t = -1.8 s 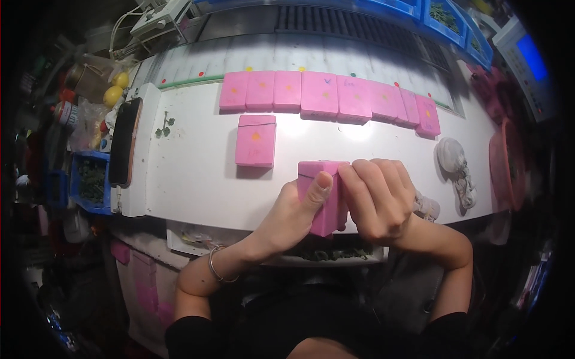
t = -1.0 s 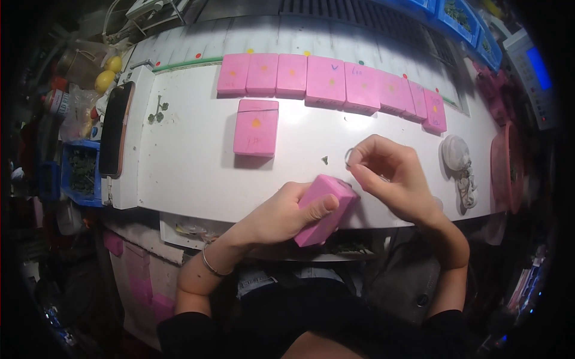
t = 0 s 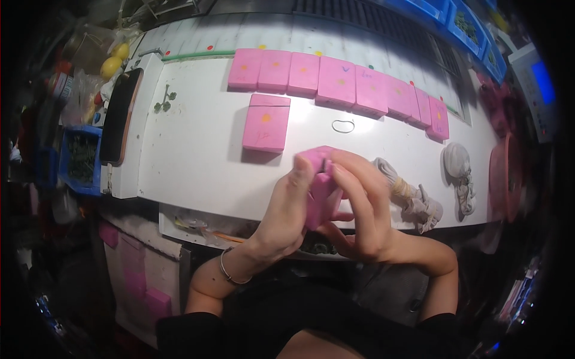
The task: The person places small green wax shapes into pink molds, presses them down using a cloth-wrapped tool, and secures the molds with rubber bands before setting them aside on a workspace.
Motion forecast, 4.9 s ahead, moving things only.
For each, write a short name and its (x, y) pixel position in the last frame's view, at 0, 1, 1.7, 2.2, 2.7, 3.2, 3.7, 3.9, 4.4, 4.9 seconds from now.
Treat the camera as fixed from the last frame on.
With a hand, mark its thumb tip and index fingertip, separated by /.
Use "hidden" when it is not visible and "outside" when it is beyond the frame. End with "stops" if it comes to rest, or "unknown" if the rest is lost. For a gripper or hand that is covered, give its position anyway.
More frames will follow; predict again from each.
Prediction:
pink two-part rubber mold: (321, 187) (321, 198) (321, 200) (340, 246) (330, 236) (326, 242) (323, 238) (323, 236) (324, 236) (326, 229)
green wax ring: hidden (323, 186) (319, 177) (357, 231) (346, 202) stops
left hand: (295, 149)/(339, 155) (275, 137)/(334, 161) (287, 146)/(349, 175) (321, 275)/(352, 149) (318, 182)/(350, 177) (323, 174)/(350, 195) (328, 166)/(348, 204) (329, 166)/(351, 205) (332, 166)/(351, 199) (332, 163)/(350, 199)
right hand: (320, 216)/(332, 167) (309, 268)/(300, 258) (324, 265)/(325, 243) (368, 156)/(340, 182) (333, 215)/(348, 168) (325, 217)/(347, 189) (329, 202)/(341, 190) (331, 204)/(341, 193) (332, 211)/(340, 187) (341, 214)/(347, 178)

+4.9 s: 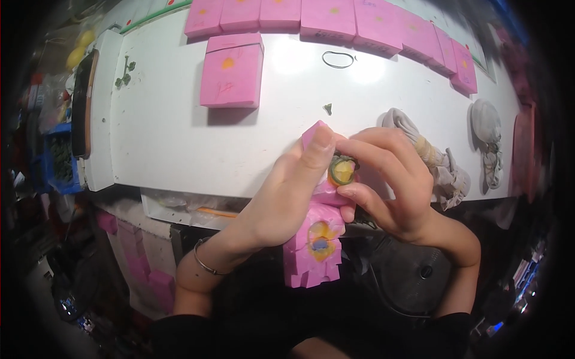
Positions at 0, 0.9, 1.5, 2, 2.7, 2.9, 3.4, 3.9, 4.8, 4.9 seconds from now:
pink two-part rubber mold: (318, 212) (305, 210) (336, 227) (338, 237) (341, 240) (339, 233) (320, 228) (341, 255) (327, 215) (327, 210)
green wax ring: (342, 169) (382, 162) (338, 166) (336, 179) (348, 188) (347, 185) (354, 203) (376, 236) (349, 179) (352, 176)
left hand: (321, 117)/(354, 166) (312, 138)/(343, 160) (328, 154)/(345, 173) (329, 174)/(341, 190) (359, 218)/(356, 166) (357, 213)/(356, 168) (337, 215)/(366, 188) (357, 251)/(391, 225) (349, 205)/(361, 173) (353, 200)/(364, 166)
right hand: (341, 186)/(347, 138) (394, 163)/(371, 156) (361, 181)/(363, 160) (370, 177)/(376, 159) (378, 203)/(386, 184) (382, 203)/(385, 184) (376, 212)/(378, 217) (394, 250)/(401, 266) (393, 238)/(397, 228) (388, 229)/(396, 216)

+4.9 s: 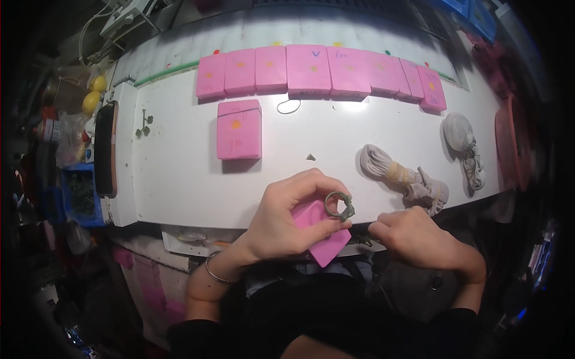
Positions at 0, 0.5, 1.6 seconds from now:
pink two-part rubber mold: (323, 233) (340, 224) (343, 172)
green wax ring: (339, 206) (352, 175) hidden
left hand: (342, 223)/(347, 197) (356, 199)/(358, 175) (311, 170)/(345, 148)
right hand: (380, 246)/(385, 234) (378, 177)/(368, 154) (367, 188)/(355, 163)

